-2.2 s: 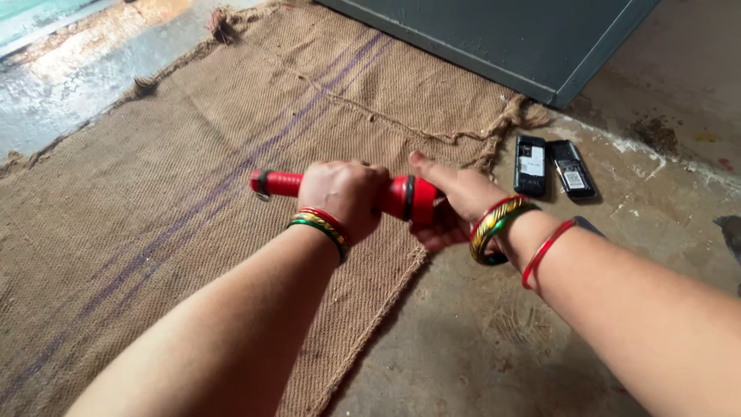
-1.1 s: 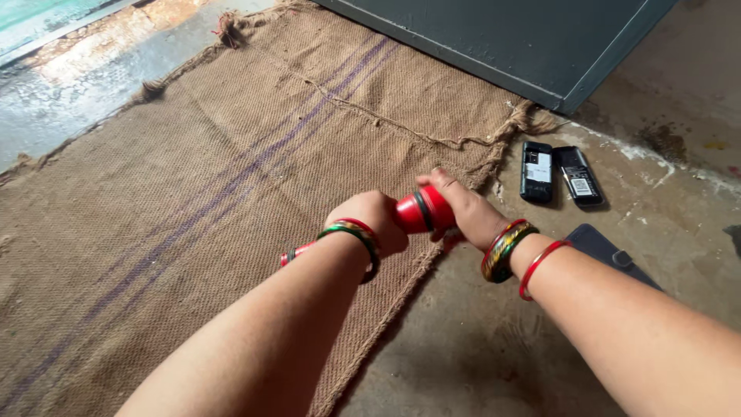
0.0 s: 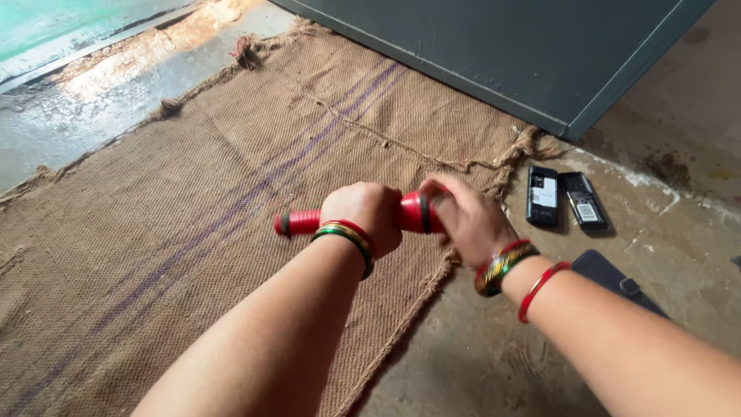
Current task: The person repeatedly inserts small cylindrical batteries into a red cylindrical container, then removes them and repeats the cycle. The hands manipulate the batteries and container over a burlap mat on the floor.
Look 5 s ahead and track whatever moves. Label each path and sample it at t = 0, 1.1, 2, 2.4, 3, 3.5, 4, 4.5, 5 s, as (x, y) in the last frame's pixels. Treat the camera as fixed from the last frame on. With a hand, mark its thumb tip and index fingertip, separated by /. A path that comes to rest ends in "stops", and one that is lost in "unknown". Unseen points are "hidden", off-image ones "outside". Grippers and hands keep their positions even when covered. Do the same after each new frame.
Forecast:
red flashlight body: (359, 218) (368, 230) (366, 239) (365, 230) (428, 215) (378, 213) (378, 215) (399, 199) (335, 191)
red flashlight head with silver reflector: (438, 213) (449, 236) (456, 246) (456, 226) (493, 202) (471, 224) (481, 228) (448, 246) (386, 189)
left hand: (394, 226)/(399, 219) (398, 251)/(404, 238) (391, 253)/(397, 243) (396, 238)/(403, 220) (430, 233)/(426, 210) (385, 230)/(396, 192) (399, 234)/(398, 206) (400, 220)/(409, 204) (367, 195)/(374, 185)
right hand: (429, 171)/(429, 178) (429, 183)/(424, 203) (432, 197)/(426, 229) (440, 172)/(435, 203) (476, 151)/(459, 176) (423, 245)/(424, 186) (427, 215)/(428, 182) (434, 153)/(436, 163) (412, 183)/(402, 159)

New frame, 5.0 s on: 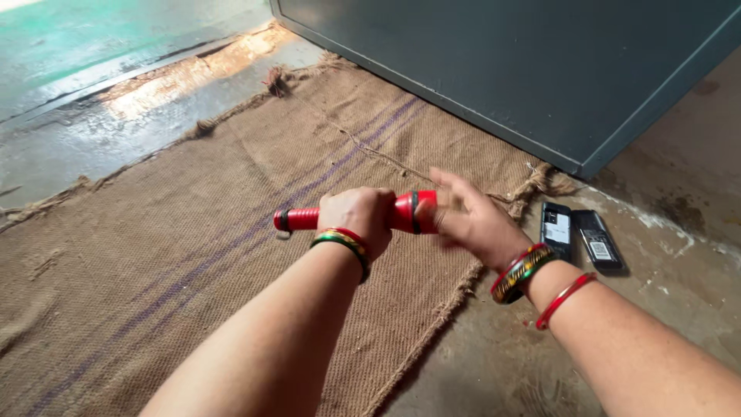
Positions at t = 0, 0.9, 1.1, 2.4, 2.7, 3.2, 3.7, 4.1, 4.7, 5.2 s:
red flashlight body: (353, 217) (351, 183) (347, 167) (319, 236) (371, 222) (343, 245) (384, 217) (395, 239) (392, 248) (398, 245)
red flashlight head with silver reflector: (428, 212) (407, 159) (418, 174) (429, 267) (431, 246) stops
blue AA battery: hidden hidden hidden hidden hidden (439, 279) (452, 262) (448, 260) (446, 216) (412, 235)
left hand: (383, 222)/(390, 213) (377, 188)/(385, 177) (381, 175)/(389, 169) (344, 255)/(352, 233) (416, 262)/(400, 258) (359, 261)/(372, 242) (403, 242)/(395, 210) (403, 272)/(403, 235) (401, 278)/(398, 241) (415, 270)/(410, 234)
right hand: (427, 212)/(418, 190) (414, 203)/(416, 153) (421, 181)/(419, 154) (443, 243)/(442, 221) (446, 250)/(430, 262) (457, 273)/(428, 265) (454, 266)/(433, 252) (453, 262)/(435, 247) (453, 220)/(442, 215) (416, 246)/(415, 228)

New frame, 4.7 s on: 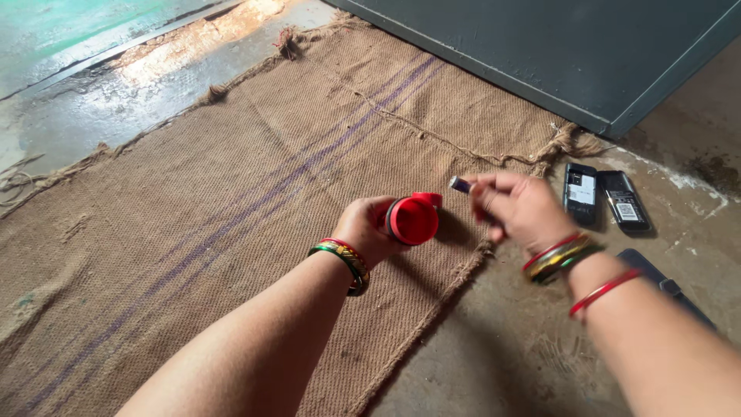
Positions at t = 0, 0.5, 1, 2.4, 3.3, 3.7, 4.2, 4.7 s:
red flashlight body: (405, 220) (411, 217) (417, 226) (396, 204) (420, 233) (421, 207) (430, 212) (417, 213)
blue AA battery: (462, 185) (425, 206) hidden hidden (466, 234) (465, 208) (462, 163) (424, 204)
blue AA battery: hidden hidden hidden (474, 273) (477, 258) (483, 231) (493, 186) (494, 181)
blue AA battery: hidden hidden hidden (475, 282) (477, 267) hidden hidden hidden
left hand: (415, 250)/(411, 213) (429, 242)/(424, 205) (438, 252)/(434, 213) (438, 240)/(425, 227) (421, 250)/(424, 215) (421, 230)/(415, 203) (437, 222)/(432, 199) (442, 224)/(430, 201)
right hand: (470, 189)/(458, 185) (429, 218)/(428, 199) (431, 219)/(430, 211) (479, 228)/(460, 247) (477, 218)/(455, 223) (434, 240)/(424, 232) (476, 152)/(466, 134) (427, 211)/(422, 201)

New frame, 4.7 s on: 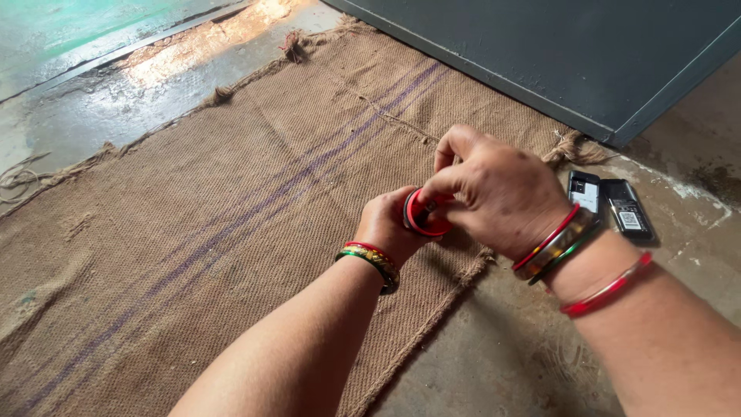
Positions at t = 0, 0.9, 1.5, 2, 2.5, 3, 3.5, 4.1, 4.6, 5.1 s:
red flashlight body: (421, 214) (423, 221) (418, 219) (426, 234) (428, 240) (425, 230) (428, 233) (419, 231) stops
blue AA battery: (500, 185) (500, 177) (466, 248) (473, 250) (471, 240) (476, 227) (474, 216) hidden hidden hidden
left hand: (446, 226)/(435, 203) (442, 240)/(433, 208) (435, 249)/(428, 210) (441, 227)/(442, 205) (425, 210)/(431, 207) (442, 249)/(433, 218) stops
right hand: (433, 213)/(428, 204) (489, 145)/(484, 146) (473, 249)/(459, 221) (482, 244)/(463, 224) (474, 246)/(467, 225) (492, 221)/(479, 209) (481, 207)/(472, 195) (432, 231)/(427, 217) (425, 227)/(425, 216) (429, 225)/(430, 217)

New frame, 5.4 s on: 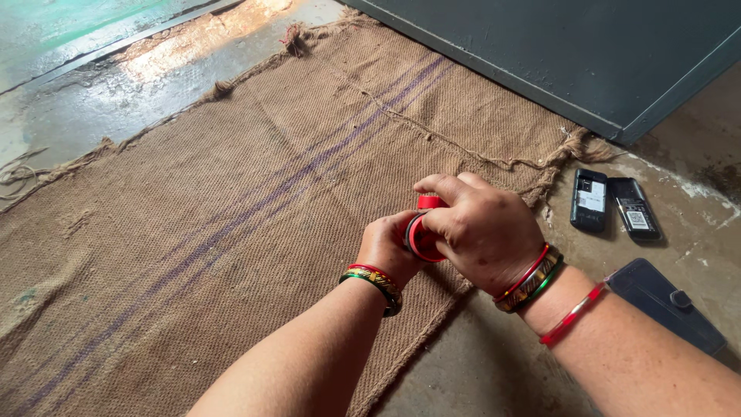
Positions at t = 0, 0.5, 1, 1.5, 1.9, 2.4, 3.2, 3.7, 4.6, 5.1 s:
red flashlight body: (419, 236) (424, 234) (422, 230) (418, 224) (423, 242) (423, 244) (422, 238) (420, 234) (415, 232) (404, 205)
blue AA battery: hidden hidden (480, 230) (469, 225) (467, 230) (460, 230) (443, 212) (427, 230) (411, 215) (404, 209)
left hand: (445, 251)/(434, 223) (440, 246)/(435, 216) (439, 247)/(429, 217) (436, 249)/(427, 213) (439, 251)/(434, 219) (437, 253)/(431, 219) (438, 249)/(432, 224) (441, 248)/(430, 224) (440, 244)/(427, 228) (430, 223)/(420, 194)
right hand: (428, 237)/(425, 221) (465, 175)/(462, 172) (464, 235)/(460, 221) (474, 229)/(469, 203) (478, 220)/(464, 213) (470, 220)/(454, 209) (447, 225)/(424, 193) (443, 223)/(424, 218) (414, 212)/(404, 197) (444, 198)/(442, 169)

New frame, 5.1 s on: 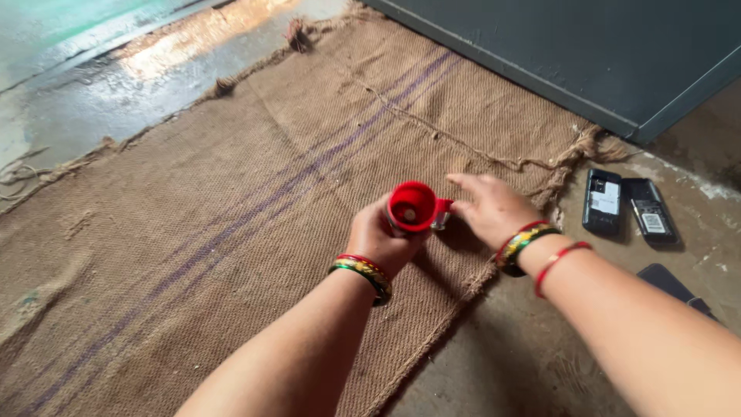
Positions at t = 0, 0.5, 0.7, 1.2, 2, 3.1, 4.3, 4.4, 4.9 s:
red flashlight body: (409, 211) (400, 197) (409, 212) (412, 224) (389, 239) (376, 195) (431, 206) (396, 211) (437, 193)
red flashlight head with silver reflector: (442, 212) (446, 221) (462, 166) (457, 256) (468, 273) (484, 249) (503, 314) (492, 248) (529, 296)
left hand: (436, 229)/(426, 200) (400, 219)/(403, 191) (406, 234)/(411, 208) (415, 244)/(425, 216) (413, 243)/(421, 222) (406, 206)/(418, 188) (446, 227)/(460, 202) (431, 220)/(443, 193) (448, 210)/(461, 173)
right hand: (450, 204)/(448, 174) (443, 246)/(442, 202) (480, 192)/(469, 154) (461, 246)/(433, 189) (455, 214)/(459, 166) (447, 176)/(457, 175) (453, 186)/(475, 160) (458, 161)/(481, 174) (483, 167)/(491, 147)

